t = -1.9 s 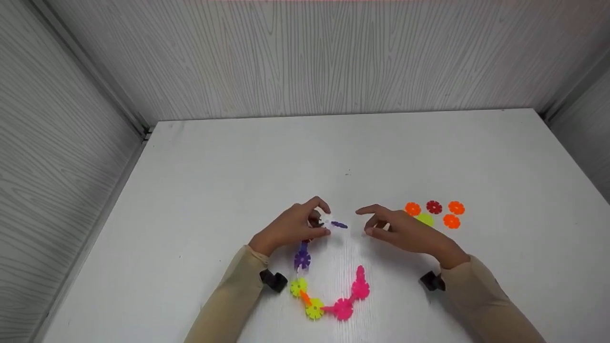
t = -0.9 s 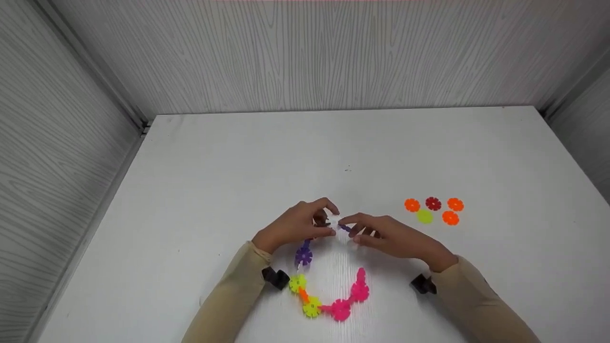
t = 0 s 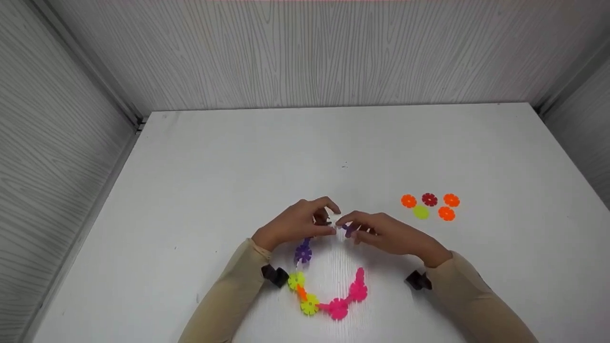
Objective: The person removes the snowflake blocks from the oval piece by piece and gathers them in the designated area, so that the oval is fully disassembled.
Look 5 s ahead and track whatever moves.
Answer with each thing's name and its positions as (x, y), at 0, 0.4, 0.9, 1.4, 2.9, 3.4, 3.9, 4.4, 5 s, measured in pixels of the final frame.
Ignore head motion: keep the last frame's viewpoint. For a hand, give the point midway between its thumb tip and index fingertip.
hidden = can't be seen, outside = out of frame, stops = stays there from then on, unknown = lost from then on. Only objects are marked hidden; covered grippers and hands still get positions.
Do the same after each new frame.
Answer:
multicolored chain of snowflake blocks: (296, 280) (297, 281) (297, 282) (299, 283) (284, 266) stops
purple snowflake block: (349, 229) (349, 228) (349, 228) (354, 228) (416, 185) (433, 179) (440, 181) (453, 185) (465, 189)
white snowflake block: (335, 221) (334, 220) (336, 221) (337, 221) (315, 204) stops
dark brown snowflake block: (324, 222) (325, 222) (327, 224) (330, 224) (304, 207) stops
left hand: (333, 219) (334, 219) (335, 221) (339, 221) (312, 202) stops
right hand: (341, 228) (342, 227) (340, 229) (344, 229) (408, 181) (426, 174) (435, 175) (447, 178) (460, 181)

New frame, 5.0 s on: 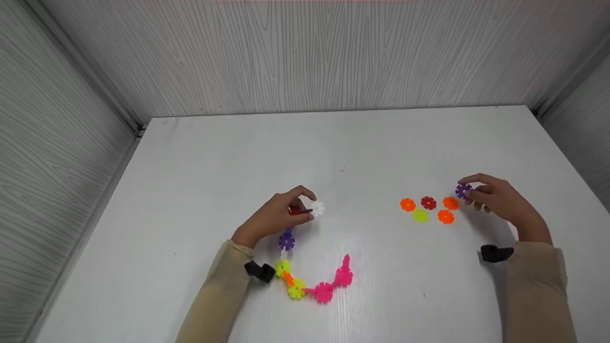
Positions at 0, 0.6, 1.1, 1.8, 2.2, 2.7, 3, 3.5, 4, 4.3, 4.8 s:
purple snowflake block: (463, 191) (468, 200) stops
white snowflake block: (317, 208) (318, 209) (319, 211) (318, 210) (320, 211) (321, 211) (323, 211) (331, 215) (337, 217) (342, 220) (349, 224)
dark brown snowflake block: (307, 211) (308, 211) (309, 213) (309, 212) (309, 212) (311, 214) (312, 214) (321, 217) (328, 216) (332, 219) (337, 223)
left hand: (311, 206) (312, 207) (312, 208) (311, 207) (312, 208) (310, 211) (311, 211) (320, 213) (327, 213) (329, 214) (333, 221)
right hand: (459, 184) (461, 195) (461, 197) (458, 191) (442, 182) (404, 187) (388, 195) (372, 200) (356, 209) (349, 215) (343, 221)

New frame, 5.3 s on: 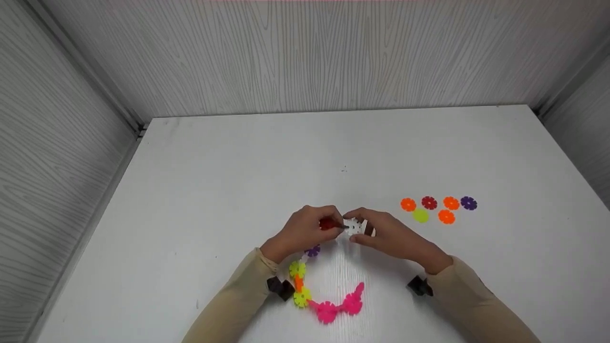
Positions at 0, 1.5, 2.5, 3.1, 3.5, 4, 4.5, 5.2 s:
multicolored chain of snowflake blocks: (297, 271) (263, 253) (274, 256) (276, 257) (277, 257) (276, 257) (276, 256) (289, 233)
white snowflake block: (353, 227) (402, 202) (400, 199) (408, 196) (415, 196) (420, 197) (429, 192) (443, 193)
dark brown snowflake block: (341, 226) (297, 201) (310, 207) (314, 210) (313, 208) (313, 209) (315, 210) (324, 188)
left hand: (338, 223) (300, 202) (308, 207) (308, 211) (307, 210) (306, 212) (307, 213) (314, 189)
right hand: (343, 225) (387, 203) (388, 197) (398, 192) (406, 193) (409, 193) (419, 187) (434, 187)

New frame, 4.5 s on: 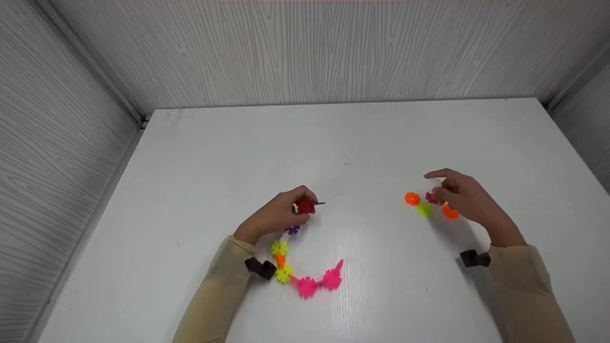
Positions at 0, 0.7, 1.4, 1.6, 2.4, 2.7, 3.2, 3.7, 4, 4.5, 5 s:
multicolored chain of snowflake blocks: (279, 249) (292, 226) (292, 219) stops
white snowflake block: (434, 186) (449, 187) (457, 196) (463, 198) (473, 211) stops
dark brown snowflake block: (318, 203) (328, 181) (330, 177) (331, 178) (333, 181) (333, 181) (333, 180) (334, 181) (335, 181) stops
left hand: (310, 206) (317, 182) (319, 176) (319, 177) (321, 178) (321, 178) (320, 177) (321, 178) stops
right hand: (424, 181) (439, 181) (452, 190) (456, 193) (466, 205) (466, 206) (464, 207) (451, 190) (417, 180) (368, 173) (340, 178)

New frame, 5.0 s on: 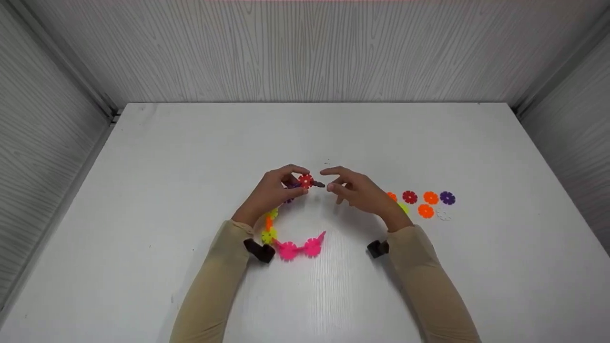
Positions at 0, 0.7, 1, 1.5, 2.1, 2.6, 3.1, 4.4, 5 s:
multicolored chain of snowflake blocks: (273, 214) (272, 215) (272, 216) (272, 219) (272, 220) (246, 213) (248, 215) (252, 213) (253, 214)
dark brown snowflake block: (318, 184) (319, 183) (319, 184) (317, 187) (320, 188) (359, 171) (379, 167) (386, 166) (393, 166)
left hand: (305, 178) (305, 179) (306, 180) (309, 183) (312, 186) (276, 171) (278, 173) (279, 171) (283, 174)
right hand: (320, 178) (309, 183) (307, 183) (309, 185) (313, 187) (350, 168) (371, 160) (380, 159) (387, 160)

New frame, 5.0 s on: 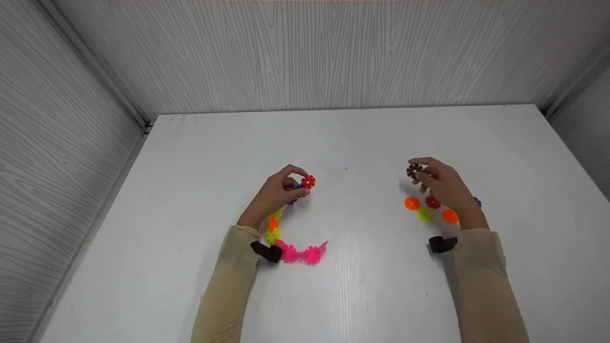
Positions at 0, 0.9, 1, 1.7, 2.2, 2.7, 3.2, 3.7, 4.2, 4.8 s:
multicolored chain of snowflake blocks: (275, 218) (273, 222) (273, 222) (273, 222) (273, 222) (274, 222) (272, 224) (273, 224) (275, 226) (280, 230)
dark brown snowflake block: (415, 171) (417, 181) (417, 182) (417, 186) stops
left hand: (304, 179) (310, 182) (310, 182) (311, 182) (312, 183) (312, 183) (312, 186) (312, 187) (316, 188) (320, 194)
right hand: (408, 164) (412, 174) (412, 176) (411, 182) (412, 180) (407, 169) (395, 167) (379, 170) (360, 179) (339, 194)

